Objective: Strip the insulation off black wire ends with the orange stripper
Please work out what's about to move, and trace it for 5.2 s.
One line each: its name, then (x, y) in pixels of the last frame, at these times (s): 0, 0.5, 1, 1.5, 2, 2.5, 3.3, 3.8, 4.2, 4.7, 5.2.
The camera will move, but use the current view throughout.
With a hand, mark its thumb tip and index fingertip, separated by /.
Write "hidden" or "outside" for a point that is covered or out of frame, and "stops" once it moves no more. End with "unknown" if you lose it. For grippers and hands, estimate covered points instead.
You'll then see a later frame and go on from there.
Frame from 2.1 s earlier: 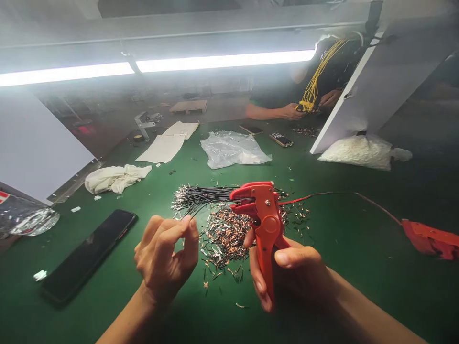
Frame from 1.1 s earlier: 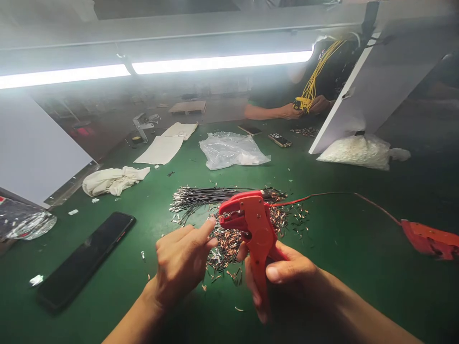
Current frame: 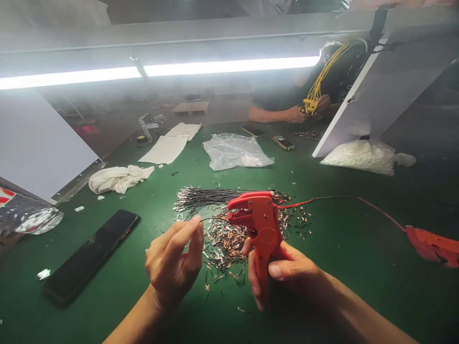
orange wire stripper: (266, 234) (262, 237) (263, 239) (264, 239) (266, 237) (265, 239) (260, 237) (287, 207) (279, 217) stops
thin black wire: (206, 220) (208, 229) (210, 224) (211, 224) (215, 226) (213, 225) (212, 218) (217, 226) (229, 236) (237, 243) (245, 251)
left hand: (198, 227)/(200, 223) (204, 236)/(209, 235) (202, 234)/(207, 230) (204, 234)/(209, 231) (208, 234)/(214, 234) (210, 232)/(214, 234) (210, 225)/(214, 224) (215, 231)/(226, 229) (229, 243)/(240, 239) (237, 250)/(242, 247) (247, 260)/(253, 257)
right hand: (272, 273)/(245, 255) (271, 277)/(240, 259) (274, 279)/(244, 263) (275, 280)/(244, 264) (268, 276)/(263, 282) (264, 273)/(264, 290) (255, 262)/(260, 286) (267, 232)/(264, 228) (260, 238)/(260, 234) (260, 236)/(262, 232) (268, 239)/(266, 233)

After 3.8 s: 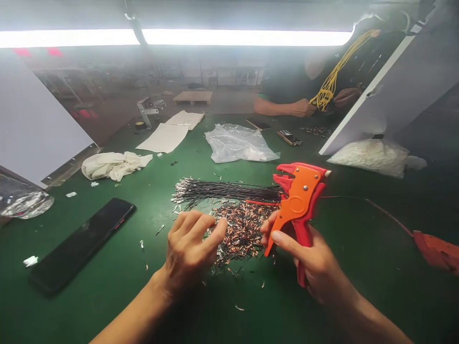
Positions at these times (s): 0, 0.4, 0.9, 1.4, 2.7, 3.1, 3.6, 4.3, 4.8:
orange wire stripper: (296, 204) (286, 215) (287, 213) (285, 211) (287, 201) (267, 220) (268, 229) (267, 240) (266, 235)
thin black wire: (217, 221) (230, 232) (238, 240) (246, 248) (241, 238) (220, 216) (223, 213) (218, 215) (237, 233)
left hand: (214, 226)/(227, 225) (230, 240)/(242, 237) (238, 247)/(244, 244) (249, 259)/(255, 255) (235, 243)/(245, 241) (218, 224)/(224, 221) (213, 224)/(223, 221) (209, 221)/(220, 220) (229, 240)/(238, 244)
right hand: (272, 231)/(269, 226) (264, 237)/(264, 232) (264, 234)/(265, 230) (270, 237)/(269, 230) (270, 220)/(271, 218) (274, 264)/(253, 248) (280, 281)/(257, 267) (283, 292)/(258, 287) (282, 286)/(260, 284)

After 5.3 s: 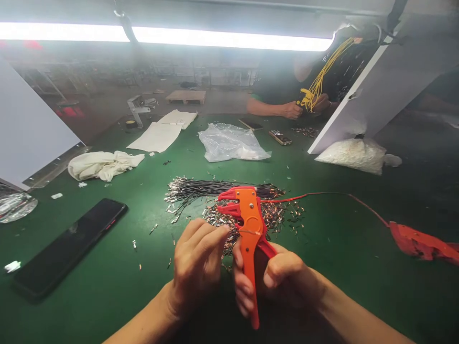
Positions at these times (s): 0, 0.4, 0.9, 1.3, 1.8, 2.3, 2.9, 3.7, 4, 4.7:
orange wire stripper: (252, 226) (258, 213) (259, 218) (255, 218) (253, 227) (255, 228) (255, 219) (247, 221) (247, 221) (244, 226)
thin black wire: (229, 229) (260, 283) (258, 280) (222, 230) (227, 224) (231, 227) (227, 225) hidden hidden hidden
left hand: (222, 238)/(233, 238) (254, 279)/(269, 294) (247, 275)/(254, 284) (215, 240)/(224, 237) (222, 232)/(227, 227) (222, 234)/(232, 233) (222, 229)/(227, 231) (223, 230)/(226, 244) (223, 230)/(224, 247) (227, 230)/(224, 248)
right hand: (271, 284)/(243, 263) (270, 264)/(241, 230) (265, 281)/(236, 244) (272, 273)/(241, 247) (271, 274)/(242, 272) (264, 251)/(255, 276) (259, 234)/(244, 260) (257, 246)/(233, 260) (258, 246)/(235, 259) (259, 256)/(237, 262)

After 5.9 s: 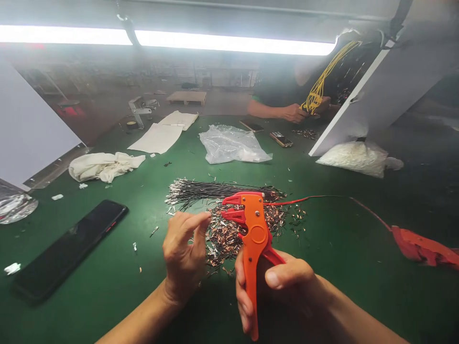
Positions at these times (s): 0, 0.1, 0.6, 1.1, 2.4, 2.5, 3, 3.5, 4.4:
orange wire stripper: (257, 234) (259, 234) (254, 241) (251, 245) (253, 237) (252, 240) (254, 241) (260, 240) (253, 243)
right hand: (271, 279)/(242, 280) (272, 280)/(242, 280) (267, 291)/(239, 285) (261, 292)/(237, 286) (258, 275)/(248, 283) (260, 280)/(246, 286) (259, 276)/(245, 283) (259, 264)/(257, 284) (261, 278)/(246, 287)

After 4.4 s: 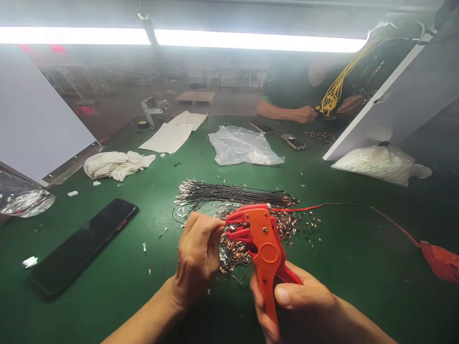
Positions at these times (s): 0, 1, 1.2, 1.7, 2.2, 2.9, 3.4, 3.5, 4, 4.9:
orange wire stripper: (268, 253) (269, 255) (270, 254) (272, 258) (268, 245) (271, 259) (246, 283) stops
thin black wire: (224, 225) (177, 226) (176, 226) (177, 226) (178, 226) (218, 220) (239, 233) (244, 236) (257, 257) (243, 236)
left hand: (217, 227)/(225, 229) (215, 228)/(226, 232) (216, 228)/(226, 232) (218, 229)/(228, 232) (217, 226)/(225, 225) (217, 223)/(223, 223) (232, 235)/(240, 237) (233, 238)/(243, 238) (248, 255)/(253, 253) (230, 239)/(242, 238)
right hand: (277, 292)/(260, 300) (274, 298)/(262, 305) (272, 296)/(267, 304) (273, 293)/(268, 295) (277, 282)/(256, 291) (276, 264)/(273, 248) (254, 311)/(254, 261) (258, 274)/(256, 239) (270, 255)/(268, 266) (266, 252)/(259, 252)

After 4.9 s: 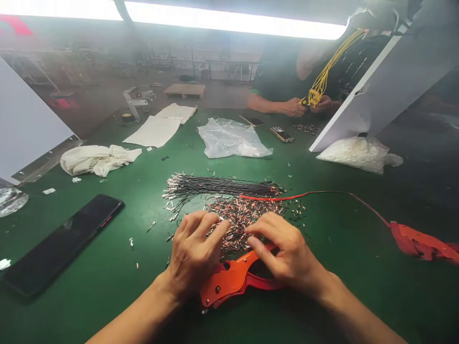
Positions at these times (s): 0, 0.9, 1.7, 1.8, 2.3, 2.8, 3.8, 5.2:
orange wire stripper: (237, 275) (237, 275) (231, 264) (231, 262) (234, 241) (263, 206) (255, 221) (261, 216)
thin black wire: (229, 225) (215, 222) (211, 216) (211, 215) (198, 213) (183, 188) (194, 206) (260, 332)
left hand: (217, 228)/(229, 226) (211, 224)/(219, 224) (207, 220)/(214, 220) (207, 220)/(213, 219) (195, 221)/(201, 214) (201, 208)/(200, 193) (193, 215)/(194, 210) (247, 274)/(253, 286)
right hand: (252, 239)/(246, 239) (239, 295)/(240, 256) (246, 282)/(238, 243) (250, 279)/(240, 244) (254, 253)/(249, 236) (270, 224)/(255, 228) (258, 258)/(240, 253) (264, 282)/(236, 237)

